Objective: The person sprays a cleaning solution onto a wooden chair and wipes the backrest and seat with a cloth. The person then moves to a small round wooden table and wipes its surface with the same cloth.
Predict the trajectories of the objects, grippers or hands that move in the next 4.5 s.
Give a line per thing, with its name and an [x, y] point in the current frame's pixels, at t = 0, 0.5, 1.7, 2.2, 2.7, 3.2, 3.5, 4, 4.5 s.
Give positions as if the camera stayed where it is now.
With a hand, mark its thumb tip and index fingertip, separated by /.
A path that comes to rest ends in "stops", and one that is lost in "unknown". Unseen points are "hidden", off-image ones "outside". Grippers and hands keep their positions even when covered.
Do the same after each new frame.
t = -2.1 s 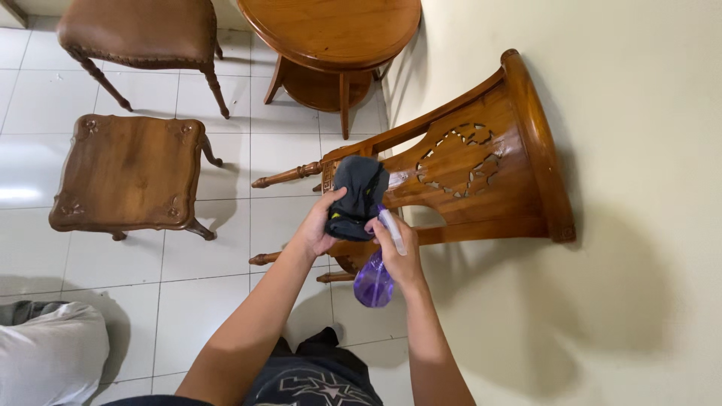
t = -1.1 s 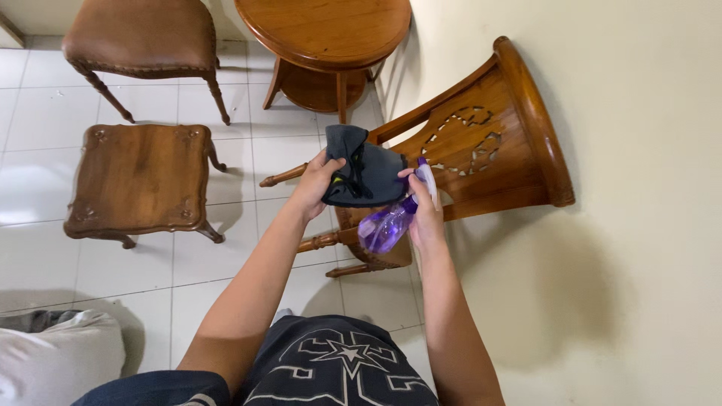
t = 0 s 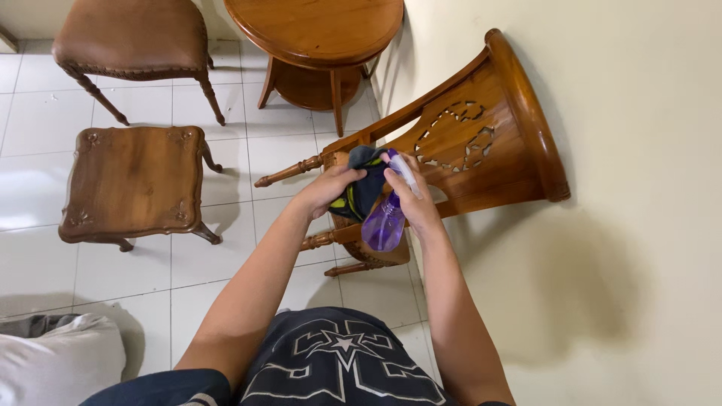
dark grey and yellow cloth: [361, 184] [339, 166] [381, 143] [373, 128] [421, 122] [407, 124] [372, 138] [344, 154] [338, 158]
purple spray bottle: [387, 214] [361, 227] [405, 191] [410, 174] [420, 155] [407, 158] [397, 163] [387, 158] [377, 164]
left hand: [364, 170]/[372, 174] [330, 152]/[349, 160] [373, 137]/[386, 146] [378, 125]/[377, 122] [420, 145]/[416, 119] [406, 131]/[404, 121] [372, 142]/[369, 132] [348, 160]/[343, 156] [342, 164]/[337, 156]
right hand: [387, 169]/[382, 153] [361, 177]/[353, 182] [399, 159]/[394, 167] [411, 147]/[409, 148] [430, 125]/[426, 130] [418, 130]/[415, 135] [405, 135]/[403, 140] [396, 133]/[393, 136] [387, 136]/[384, 141]

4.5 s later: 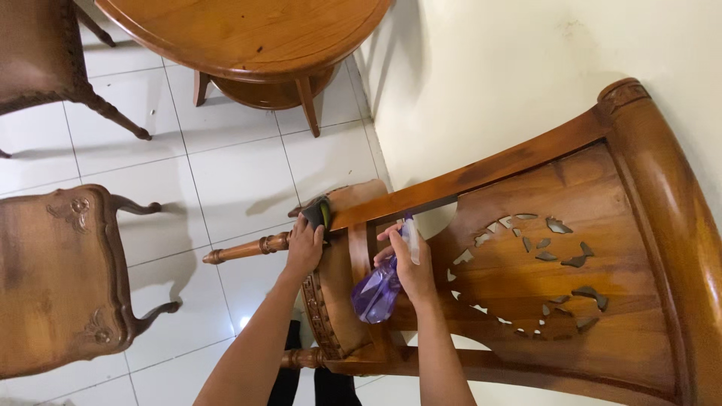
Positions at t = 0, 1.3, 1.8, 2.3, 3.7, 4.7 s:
dark grey and yellow cloth: [317, 214] [379, 255] [387, 305] [411, 359] outside outside
purple spray bottle: [382, 281] [379, 346] outside outside outside outside
left hand: [325, 224]/[316, 209] [374, 278]/[377, 253] [391, 331]/[388, 303] [404, 347]/[412, 341] outside outside
right hand: [394, 229]/[389, 231] [401, 294]/[391, 293] [432, 363]/[422, 354] outside outside outside

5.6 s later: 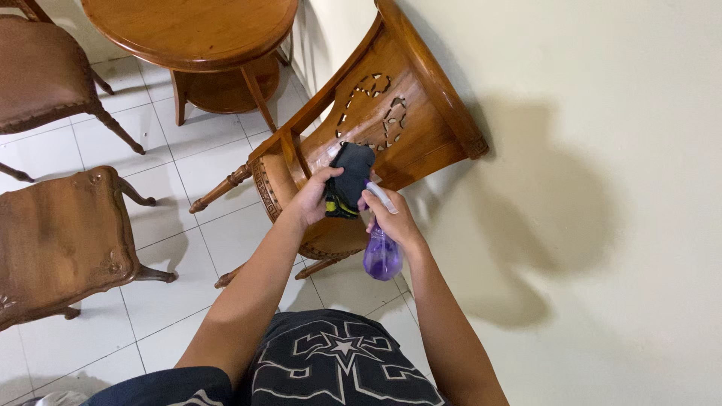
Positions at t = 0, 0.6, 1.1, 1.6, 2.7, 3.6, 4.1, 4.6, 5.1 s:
dark grey and yellow cloth: [350, 179] [360, 176] [393, 171] [388, 167] [398, 164] [440, 159] [388, 197] [389, 189] [379, 184]
purple spray bottle: [382, 242] [373, 235] [378, 214] [363, 208] [373, 224] [363, 225] [358, 224] [345, 234] [334, 235]
left hand: [341, 168]/[357, 173] [349, 167]/[362, 173] [383, 216]/[373, 174] [376, 196]/[363, 164] [379, 213]/[366, 189] [370, 227]/[362, 201] [363, 233]/[360, 208] [350, 236]/[347, 211] [338, 238]/[338, 210]
right hand: [366, 193]/[362, 202] [374, 192]/[361, 192] [377, 175]/[388, 167] [374, 187]/[380, 166] [412, 176]/[404, 162] [434, 185]/[431, 165] [403, 213]/[397, 192] [395, 214]/[391, 192] [383, 210]/[383, 186]

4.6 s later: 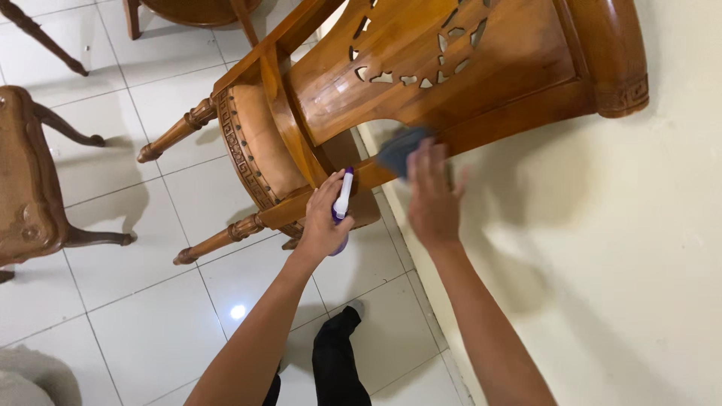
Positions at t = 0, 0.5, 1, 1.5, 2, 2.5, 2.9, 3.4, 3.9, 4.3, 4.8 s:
dark grey and yellow cloth: [406, 153] [393, 145] [353, 171] [364, 164] [378, 152] [346, 164] [343, 163] [354, 163] [343, 157] [335, 179] [330, 169]
purple spray bottle: [341, 213] [325, 213] [305, 214] [306, 207] [303, 206] [309, 199] [304, 198] [295, 198] [286, 196] [291, 198] [293, 200]
left hand: [347, 216]/[345, 181] [330, 218]/[332, 179] [309, 220]/[312, 185] [310, 223]/[313, 190] [306, 220]/[310, 185] [311, 215]/[313, 179] [305, 215]/[311, 179] [302, 203]/[307, 161] [297, 198]/[302, 157] [304, 197]/[311, 170] [308, 192]/[306, 187]
right hand: [411, 188]/[410, 157] [395, 184]/[399, 149] [361, 198]/[351, 167] [363, 194]/[364, 164] [355, 177]/[358, 156] [336, 179]/[336, 164] [329, 180]/[332, 175] [329, 180]/[335, 162] [322, 167]/[330, 153] [355, 179]/[348, 167] [344, 172]/[347, 152]

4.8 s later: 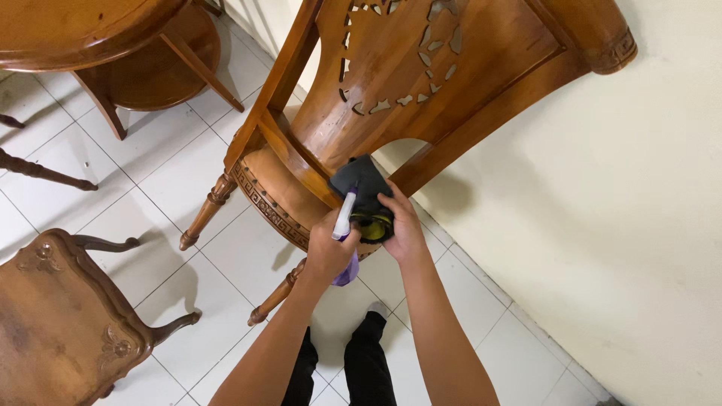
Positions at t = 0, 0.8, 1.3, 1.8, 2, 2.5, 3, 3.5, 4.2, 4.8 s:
dark grey and yellow cloth: [365, 197] [427, 78] [383, 127] [372, 122] [368, 112] [339, 133] [335, 124] [336, 140] [384, 85] [355, 111]
purple spray bottle: [345, 239] [352, 190] [348, 203] [328, 196] [321, 193] [325, 194] [332, 195] [329, 201] [337, 197] [344, 201]
left hand: [356, 226]/[351, 222] [365, 172]/[346, 146] [360, 177]/[337, 143] [339, 175]/[322, 155] [332, 176]/[317, 157] [337, 179]/[318, 150] [343, 186]/[329, 162] [339, 192]/[327, 170] [347, 191]/[331, 165] [357, 183]/[342, 159]
right hand: [380, 194]/[373, 175] [404, 114]/[403, 77] [393, 151]/[376, 120] [373, 152]/[354, 127] [370, 151]/[354, 118] [343, 160]/[325, 140] [333, 162]/[315, 137] [340, 183]/[325, 159] [378, 129]/[362, 103] [369, 129]/[345, 111]

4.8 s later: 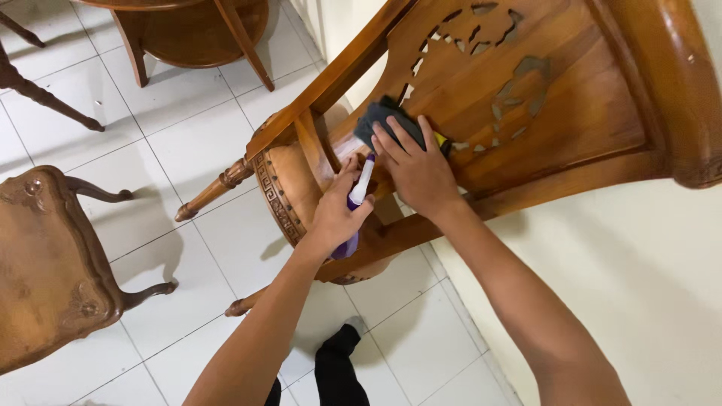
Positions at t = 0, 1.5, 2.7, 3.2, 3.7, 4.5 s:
dark grey and yellow cloth: [389, 126] [392, 85] [470, 104] [481, 100] [460, 99] [438, 110]
purple spray bottle: [352, 212] [364, 167] [423, 212] [440, 204] [418, 191] [382, 193]
left hand: [370, 197]/[362, 169] [387, 141]/[372, 111] [452, 182]/[451, 167] [473, 169]/[466, 158] [453, 153]/[444, 129] [416, 159]/[411, 157]
right hand: [398, 148]/[379, 124] [391, 103]/[377, 76] [505, 95]/[482, 81] [517, 91]/[487, 76] [498, 89]/[470, 74] [470, 104]/[449, 89]

